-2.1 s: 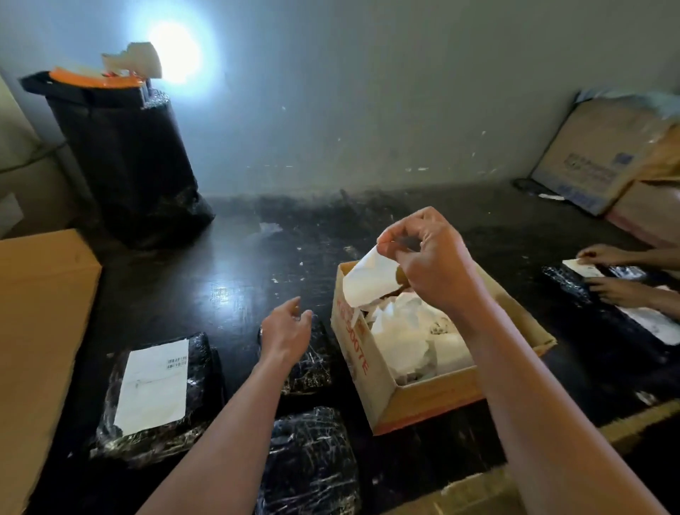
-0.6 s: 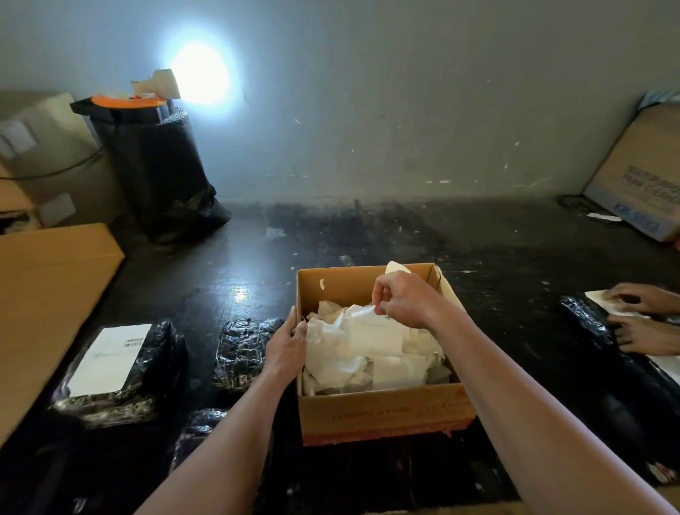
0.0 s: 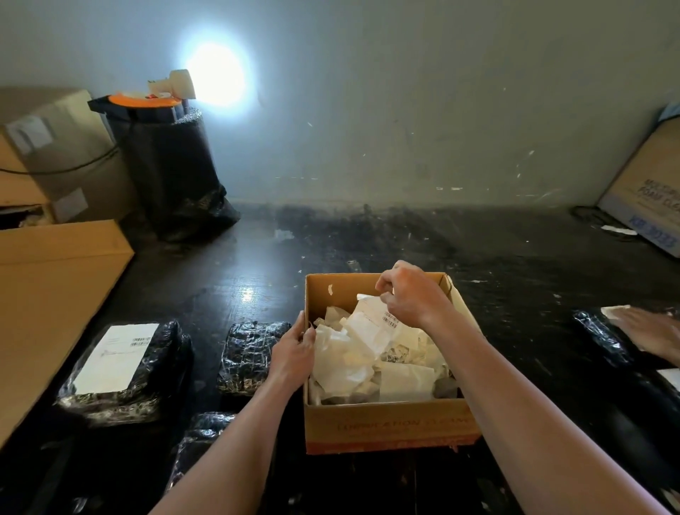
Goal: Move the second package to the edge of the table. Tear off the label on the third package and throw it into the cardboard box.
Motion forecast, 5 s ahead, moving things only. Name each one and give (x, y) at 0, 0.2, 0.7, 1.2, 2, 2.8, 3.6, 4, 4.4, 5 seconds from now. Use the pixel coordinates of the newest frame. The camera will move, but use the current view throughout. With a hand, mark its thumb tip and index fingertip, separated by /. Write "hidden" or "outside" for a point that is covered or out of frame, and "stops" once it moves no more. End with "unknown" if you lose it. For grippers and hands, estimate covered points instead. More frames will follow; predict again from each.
black plastic-wrapped package: (250, 356) (250, 356) (250, 356) (249, 352) (232, 355) (203, 466) (204, 467) (184, 472) (178, 427) (178, 427)
black plastic-wrapped package: (122, 367) (122, 367) (122, 367) (122, 367) (122, 367) (122, 367) (122, 367) (122, 367) (123, 367) (139, 368)
left hand: (311, 325)/(304, 307) (312, 323)/(302, 308) (245, 325)/(238, 322) (228, 362)/(229, 356) (203, 370)/(212, 346) (154, 500)/(166, 456) (159, 488)/(162, 441) (119, 423)/(122, 408) (74, 361)/(78, 353) (89, 364)/(95, 338)
right hand: (382, 290)/(379, 287) (364, 284)/(364, 279) (253, 311)/(263, 313) (255, 360)/(278, 344) (239, 366)/(278, 339) (212, 501)/(256, 441) (222, 499)/(261, 437) (181, 426)/(206, 391) (129, 364)/(160, 354) (135, 358)/(158, 329)

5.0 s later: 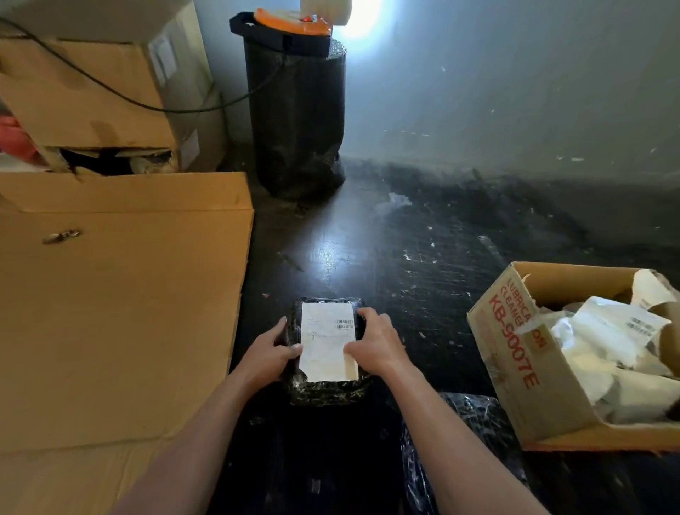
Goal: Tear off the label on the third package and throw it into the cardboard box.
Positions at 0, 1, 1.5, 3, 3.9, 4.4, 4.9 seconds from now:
white paper shipping label: (328, 341) (325, 347) (324, 351) (600, 329) (647, 378) (649, 374) (647, 383)
left hand: (300, 348)/(285, 316) (294, 333)/(289, 306) (291, 334)/(289, 309) (512, 288)/(498, 280) (566, 327)/(549, 293) (564, 328)/(544, 293) (572, 319)/(539, 300)
right hand: (353, 346)/(358, 312) (331, 307)/(324, 308) (325, 320)/(320, 321) (648, 293)/(634, 294) (668, 341)/(658, 337) (660, 333)/(668, 325) (633, 312)/(630, 310)

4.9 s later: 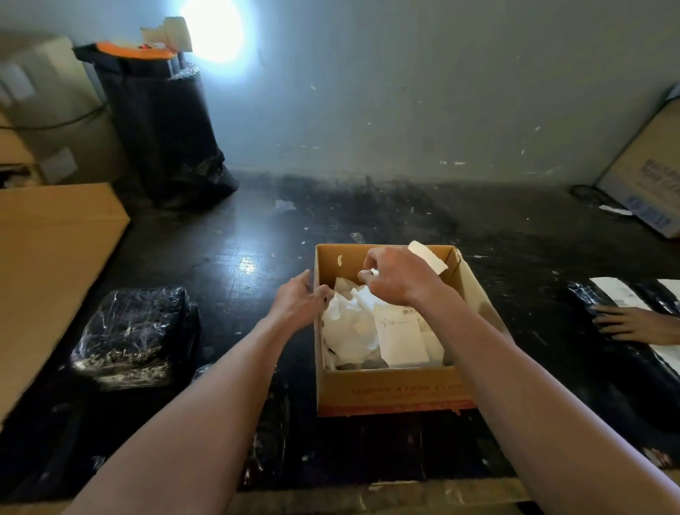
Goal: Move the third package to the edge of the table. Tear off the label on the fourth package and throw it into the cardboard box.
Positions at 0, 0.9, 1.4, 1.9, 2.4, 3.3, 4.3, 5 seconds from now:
black plastic-wrapped package: (131, 333) (143, 331) (153, 335) (114, 397) (124, 447) (132, 455) stops
black plastic-wrapped package: hidden hidden hidden (6, 367) (6, 367) (84, 327) (97, 312) (107, 308)
left hand: (327, 282)/(316, 271) (100, 305)/(90, 320) (97, 322)/(96, 318) (28, 397)/(41, 373) (39, 465)/(53, 429) (109, 334)/(114, 317) (127, 327)/(131, 302) (133, 322)/(134, 305)
right hand: (359, 270)/(365, 270) (154, 311)/(179, 318) (137, 331)/(164, 318) (73, 421)/(137, 385) (83, 475)/(148, 430) (152, 344)/(163, 332) (164, 306)/(155, 304) (165, 306)/(154, 304)

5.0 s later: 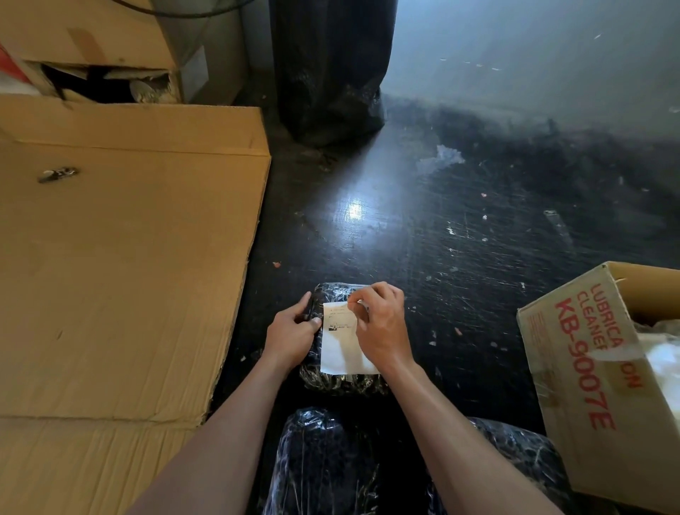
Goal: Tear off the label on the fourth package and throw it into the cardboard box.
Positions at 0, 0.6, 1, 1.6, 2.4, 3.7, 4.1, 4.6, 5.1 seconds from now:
white paper shipping label: (345, 340) (349, 341) (347, 342) (354, 352) (363, 359) (399, 322) (450, 320) outside outside
black plastic-wrapped package: (342, 339) (348, 338) (350, 336) (356, 338) (357, 340) (372, 338) (374, 347) (430, 390) (430, 390)
left hand: (318, 320)/(309, 291) (320, 317)/(327, 278) (319, 319)/(323, 281) (322, 313)/(325, 276) (333, 319)/(322, 289) (345, 317)/(334, 286) (353, 308)/(341, 293) (568, 304)/(544, 293) outside/(641, 325)
right hand: (358, 306)/(349, 304) (361, 310)/(351, 308) (361, 315)/(357, 314) (372, 333)/(368, 333) (383, 329)/(376, 328) (423, 306)/(416, 301) (487, 299)/(477, 294) outside outside

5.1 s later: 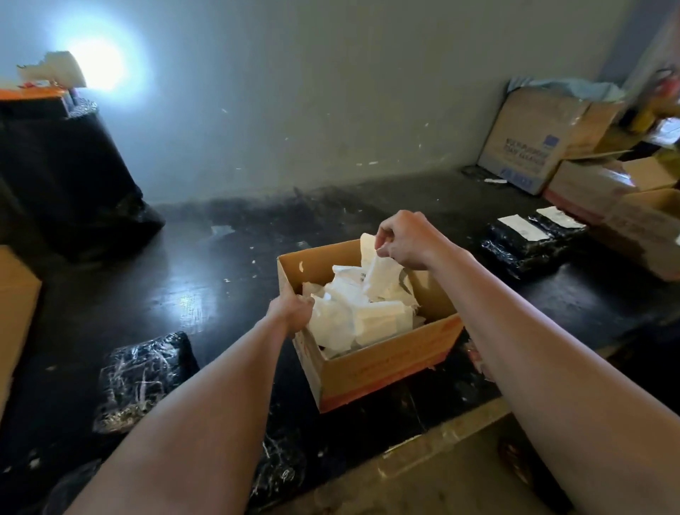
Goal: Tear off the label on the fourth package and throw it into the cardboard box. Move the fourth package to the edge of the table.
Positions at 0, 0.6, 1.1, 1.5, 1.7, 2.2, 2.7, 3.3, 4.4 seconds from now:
white paper shipping label: (384, 276) (408, 280) (401, 281) hidden hidden hidden hidden hidden hidden
black plastic-wrapped package: (143, 380) (143, 380) (143, 380) (143, 380) (143, 380) (122, 380) (132, 378) (57, 414) outside
left hand: (314, 292)/(297, 281) (319, 304)/(295, 279) (312, 301)/(288, 282) (266, 294)/(265, 309) (210, 309)/(199, 331) (99, 376)/(83, 383) (111, 399)/(117, 391) (20, 434)/(22, 407) outside
right hand: (377, 253)/(375, 252) (410, 254)/(403, 252) (389, 254)/(390, 252) (316, 270)/(320, 267) (263, 284)/(269, 284) (152, 361)/(173, 359) (157, 378)/(180, 349) (95, 406)/(128, 365) outside/(122, 468)

